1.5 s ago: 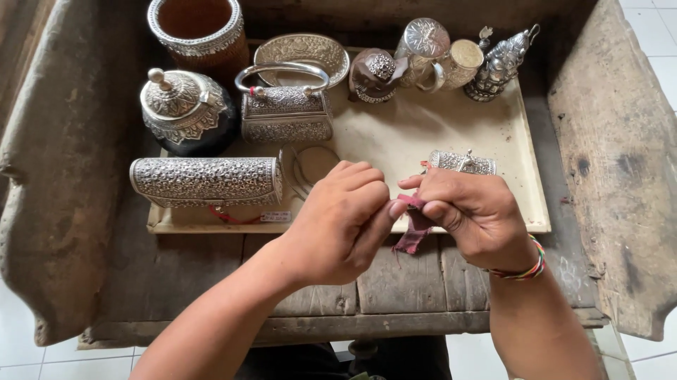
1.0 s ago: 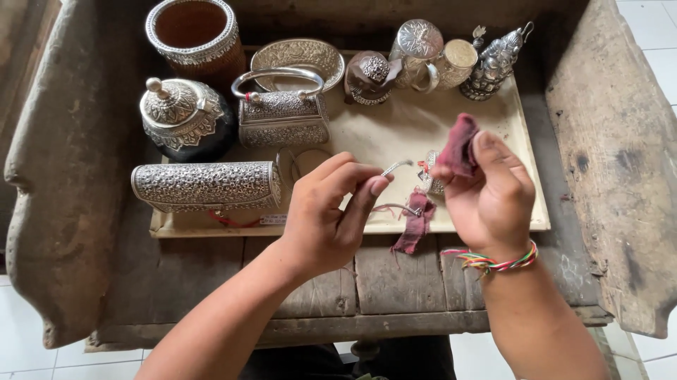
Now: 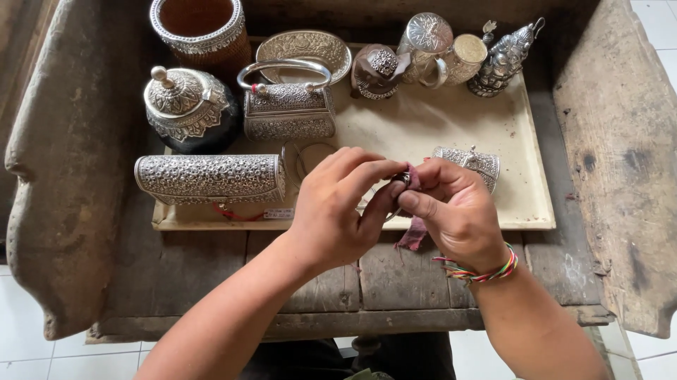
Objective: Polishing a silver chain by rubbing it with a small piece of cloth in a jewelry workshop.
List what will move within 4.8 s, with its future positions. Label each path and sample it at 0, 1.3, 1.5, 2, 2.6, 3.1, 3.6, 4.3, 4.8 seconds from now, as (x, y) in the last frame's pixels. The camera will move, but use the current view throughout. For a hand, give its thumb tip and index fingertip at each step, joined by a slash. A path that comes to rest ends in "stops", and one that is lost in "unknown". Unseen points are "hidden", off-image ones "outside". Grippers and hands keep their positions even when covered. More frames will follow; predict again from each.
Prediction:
thin silver chain: (400, 182) (364, 191) (361, 184) (362, 204) (368, 205) (352, 194) (378, 206) (378, 197) (366, 208)
small maroon polishing cloth: (410, 178) (369, 195) (369, 195) (400, 147) (387, 176) (387, 169) (392, 172) (378, 209) (391, 203)
left hand: (396, 179)/(401, 170) (363, 165)/(356, 169) (359, 164)/(347, 171) (358, 162)/(374, 165) (369, 177)/(377, 182) (375, 173)/(386, 177) (377, 174)/(383, 181) (372, 199)/(367, 197) (376, 182)/(381, 166)
right hand: (401, 197)/(403, 189) (546, 141)/(438, 109) (399, 177)/(393, 167) (413, 162)/(405, 154) (407, 180)/(390, 173) (396, 183)/(392, 172) (399, 189)/(395, 175) (393, 193)/(394, 217) (408, 192)/(403, 217)

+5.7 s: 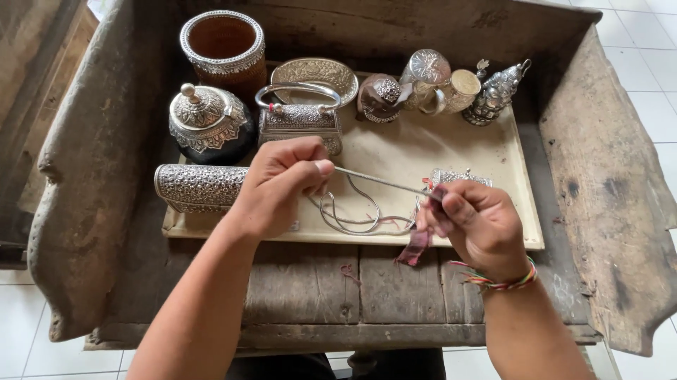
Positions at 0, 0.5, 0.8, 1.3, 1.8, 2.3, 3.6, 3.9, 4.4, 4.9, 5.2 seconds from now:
thin silver chain: (365, 178) (360, 168) (360, 180) (336, 197) (394, 217) (385, 213) (447, 218) (417, 221) (371, 190) (432, 205) (426, 223)
small maroon polishing cloth: (438, 196) (429, 197) (401, 213) (407, 207) (402, 206) (405, 216) (566, 229) (453, 215) (425, 227) (564, 230) (444, 229)
left hand: (329, 168)/(313, 193) (319, 151)/(308, 182) (314, 144)/(308, 166) (403, 212)/(408, 201) (392, 201)/(396, 206) (387, 197)/(389, 204) (406, 219)/(374, 230) (422, 237)/(429, 192) (412, 233)/(407, 234) (380, 201)/(355, 218) (427, 234)/(430, 215)
right hand: (448, 199)/(436, 213) (445, 193)/(434, 173) (409, 211)/(400, 202) (415, 198)/(403, 209) (401, 203)/(399, 203) (415, 213)/(405, 236) (584, 228)/(571, 258) (473, 213)/(454, 232) (435, 225)/(429, 250) (576, 231)/(552, 254) (452, 225)/(446, 257)

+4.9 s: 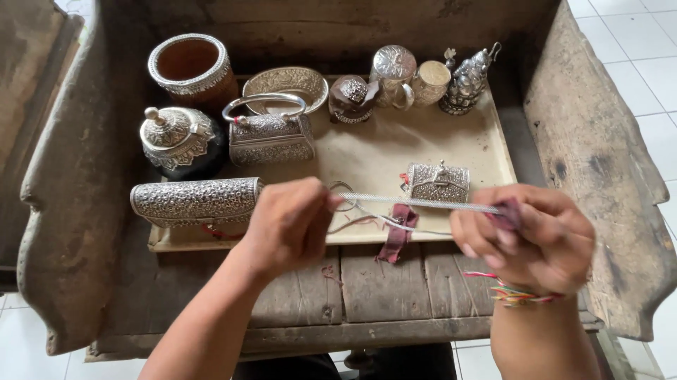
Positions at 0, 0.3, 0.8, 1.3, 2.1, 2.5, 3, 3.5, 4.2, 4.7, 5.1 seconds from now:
thin silver chain: (381, 201) (383, 218) (366, 219) (359, 236) (379, 205) (386, 207) (378, 184) (373, 203) (365, 220) (372, 226) (363, 210)
small maroon polishing cloth: (507, 214) (402, 223) (411, 226) (430, 249) (474, 217) (447, 217) (471, 190) (409, 202) (396, 196) (394, 190) (398, 180)
left hand: (336, 201)/(314, 220) (382, 230)/(390, 210) (350, 225)/(331, 229) (307, 206)/(317, 218) (326, 195)/(316, 207) (372, 229)/(375, 169) (339, 187)/(317, 206) (360, 203)/(345, 213) (357, 200)/(352, 205) (369, 204)/(371, 194) (351, 196)/(345, 202)
right hand: (519, 214)/(496, 240) (407, 219)/(407, 250) (421, 222)/(420, 253) (446, 245)/(420, 265) (493, 216)/(464, 209) (465, 225)/(433, 209) (489, 196)/(459, 187) (425, 198)/(405, 210) (414, 192)/(403, 212) (410, 188)/(398, 209) (408, 178)/(400, 201)

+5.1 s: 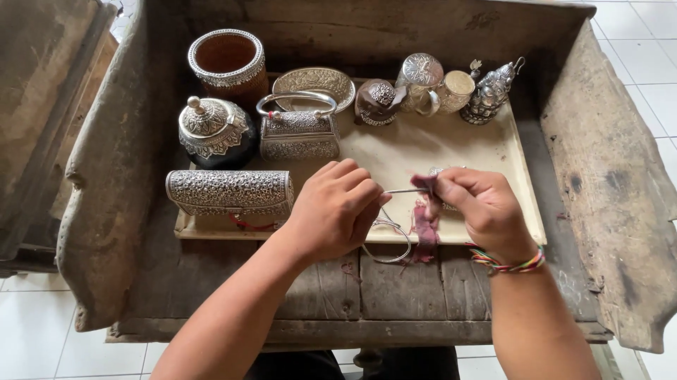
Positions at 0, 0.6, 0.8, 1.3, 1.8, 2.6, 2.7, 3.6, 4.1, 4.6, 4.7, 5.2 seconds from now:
thin silver chain: (391, 211) (389, 227) (390, 226) (384, 195) (385, 195) (417, 167) (414, 158) (384, 180) (379, 173) stops
small maroon polishing cloth: (426, 185) (485, 131) (460, 141) (466, 151) (418, 161) (640, 129) (668, 125) (409, 182) (401, 185) (393, 198) (389, 206) (398, 199)
left hand: (383, 196)/(375, 203) (360, 257)/(370, 236) (370, 237)/(369, 233) (366, 181)/(371, 165) (385, 186)/(386, 180) (369, 173)/(363, 175) (376, 166)/(366, 174) (373, 185)/(384, 169) (381, 184)/(387, 176) (387, 190)/(387, 177) (388, 191)/(385, 174) (385, 191)/(379, 178)
right hand: (436, 183)/(426, 205) (494, 137)/(482, 147) (470, 146)/(462, 151) (472, 149)/(468, 145) (421, 168)/(410, 167) (667, 144)/(672, 130) (660, 134)/(673, 125) (411, 189)/(409, 175) (405, 191)/(409, 166) (392, 195)/(395, 187) (384, 200)/(387, 192) (396, 187)/(399, 183)

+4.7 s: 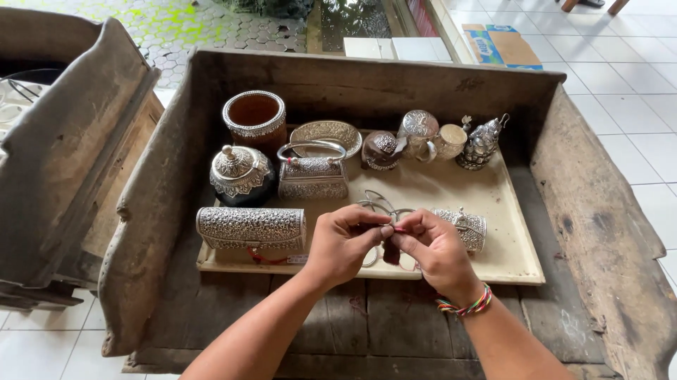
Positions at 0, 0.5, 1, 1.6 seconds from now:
left hand: (392, 228)/(389, 214) (389, 229)/(384, 217) (389, 231)/(392, 226) (394, 230)/(394, 228)
right hand: (389, 237)/(391, 229) (399, 225)/(402, 221) (401, 233)/(398, 227) (398, 239)/(394, 230)

